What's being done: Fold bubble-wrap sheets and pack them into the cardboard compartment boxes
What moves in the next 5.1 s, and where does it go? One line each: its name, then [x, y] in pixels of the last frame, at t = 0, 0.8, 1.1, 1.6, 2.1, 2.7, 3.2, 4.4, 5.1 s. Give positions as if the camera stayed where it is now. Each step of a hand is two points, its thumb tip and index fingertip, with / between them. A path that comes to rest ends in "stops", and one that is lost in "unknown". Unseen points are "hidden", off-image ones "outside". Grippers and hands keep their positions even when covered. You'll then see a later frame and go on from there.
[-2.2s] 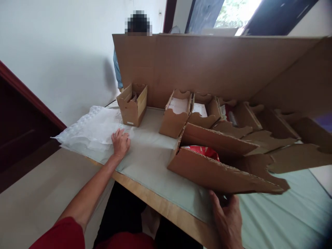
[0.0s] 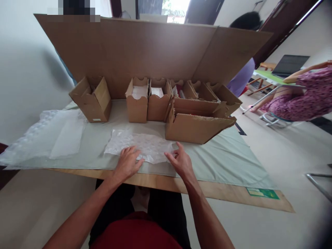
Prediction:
long large-bubble wrap sheet: [141, 147] [152, 151] [150, 155] [136, 164] [135, 161] [137, 152] [137, 151] [136, 145] [144, 153]
left hand: [140, 158]/[141, 153] [136, 157]/[134, 145] [124, 161]/[128, 155] [107, 167]/[119, 157] [122, 188]/[129, 174] [124, 172]/[123, 178] [125, 170]/[124, 174] [138, 174]/[144, 162] [130, 172]/[140, 161]
right hand: [168, 151]/[174, 143] [182, 154]/[183, 148] [181, 161]/[184, 151] [169, 197]/[166, 190] [150, 183]/[144, 173] [147, 168]/[149, 174] [143, 163]/[146, 169] [144, 158]/[143, 157] [149, 169]/[141, 168]

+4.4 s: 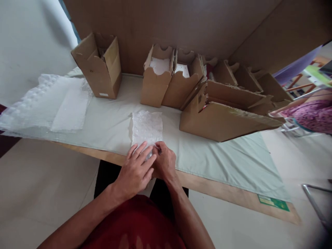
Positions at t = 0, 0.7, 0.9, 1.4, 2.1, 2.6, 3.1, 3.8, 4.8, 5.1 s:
cardboard box with handle slot and red packets: [225, 114] [225, 114] [225, 114] [225, 114] [225, 114] [225, 114] [225, 114] [225, 114] [235, 119] [233, 118]
long large-bubble wrap sheet: [147, 131] [156, 142] [157, 145] [159, 141] [153, 148] [150, 169] [155, 177] [193, 178] [240, 111] [226, 113]
left hand: [149, 165]/[158, 153] [139, 160]/[151, 150] [144, 154]/[149, 144] [154, 145]/[155, 138] [147, 161]/[144, 149] [150, 167]/[143, 145] [159, 173]/[156, 148] [192, 164]/[196, 141] [214, 126]/[218, 129] [212, 126]/[217, 131]
right hand: [154, 147]/[153, 145] [160, 161]/[152, 158] [161, 157]/[157, 161] [156, 164]/[154, 150] [158, 158]/[158, 149] [160, 161]/[160, 149] [157, 185]/[161, 169] [200, 180]/[191, 168] [241, 114]/[250, 108] [233, 117]/[234, 116]

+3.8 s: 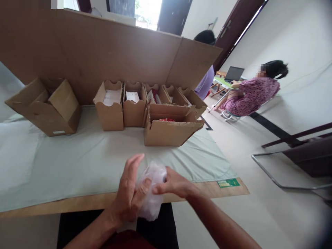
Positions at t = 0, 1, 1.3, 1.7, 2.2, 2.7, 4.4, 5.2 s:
cardboard box with handle slot and red packets: [170, 127] [175, 126] [174, 126] [173, 126] [172, 126] [170, 128] [70, 147] [70, 136]
long large-bubble wrap sheet: [152, 190] [180, 120] [174, 123] [174, 122] [175, 122] [175, 122] [86, 123] [82, 118]
left hand: [146, 178]/[144, 156] [160, 137]/[165, 138] [159, 138]/[164, 140] [160, 137]/[163, 138] [155, 124]/[154, 111] unknown
right hand: [154, 191]/[150, 181] [180, 122]/[184, 116] [177, 124]/[179, 123] unknown

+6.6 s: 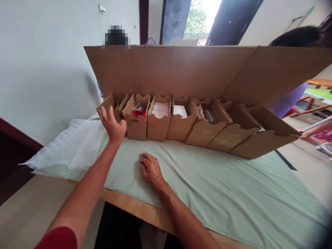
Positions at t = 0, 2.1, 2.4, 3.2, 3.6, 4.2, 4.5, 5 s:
cardboard box with white label: [113, 109] [204, 159] stops
clear small-bubble wrap sheet: [87, 147] [87, 147] [87, 147] [90, 151] [113, 176] [154, 224] outside [128, 235]
left hand: [124, 123]/[115, 110] [164, 175]/[160, 155] [115, 161]/[115, 152] [83, 151]/[84, 150] [98, 177]/[98, 176] outside/[145, 207] outside/[145, 218] [109, 220]/[119, 208]
right hand: [142, 166]/[139, 162] [220, 176]/[217, 168] unknown

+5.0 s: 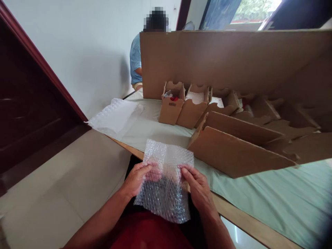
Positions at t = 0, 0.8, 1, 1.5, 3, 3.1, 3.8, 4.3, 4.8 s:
clear small-bubble wrap sheet: [165, 180] [175, 169] [175, 166] [175, 164] [173, 167] [173, 167] [155, 151] [160, 153] [154, 156]
thin clear bubble-wrap sheet: [118, 123] [124, 121] [125, 125] [130, 123] [127, 118] [110, 130] stops
left hand: [155, 165]/[157, 164] [109, 131]/[107, 134] [111, 132]/[108, 134] [125, 135]/[123, 131] [118, 115]/[113, 106] [114, 111]/[108, 103] [112, 148]/[108, 146] [140, 153]/[142, 152] [141, 155]/[146, 154]
right hand: [181, 167]/[175, 167] [190, 166]/[186, 167] [190, 167]/[185, 167] [190, 166]/[185, 167] [189, 166]/[185, 166] [189, 166]/[185, 166] [162, 150]/[157, 151] [167, 147]/[164, 149] [168, 142]/[165, 144]

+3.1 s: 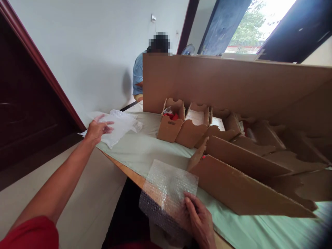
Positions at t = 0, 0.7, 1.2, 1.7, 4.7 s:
clear small-bubble wrap sheet: [169, 197] [148, 184] [155, 190] [150, 192] hidden
left hand: [110, 127]/[105, 117] [103, 167]/[99, 164] [132, 178]/[135, 174] [132, 183]/[139, 179] [170, 130]/[165, 118]
right hand: [187, 198]/[183, 195] [157, 179]/[152, 178] [163, 178]/[159, 179] [164, 173]/[160, 173] [152, 179]/[147, 179]

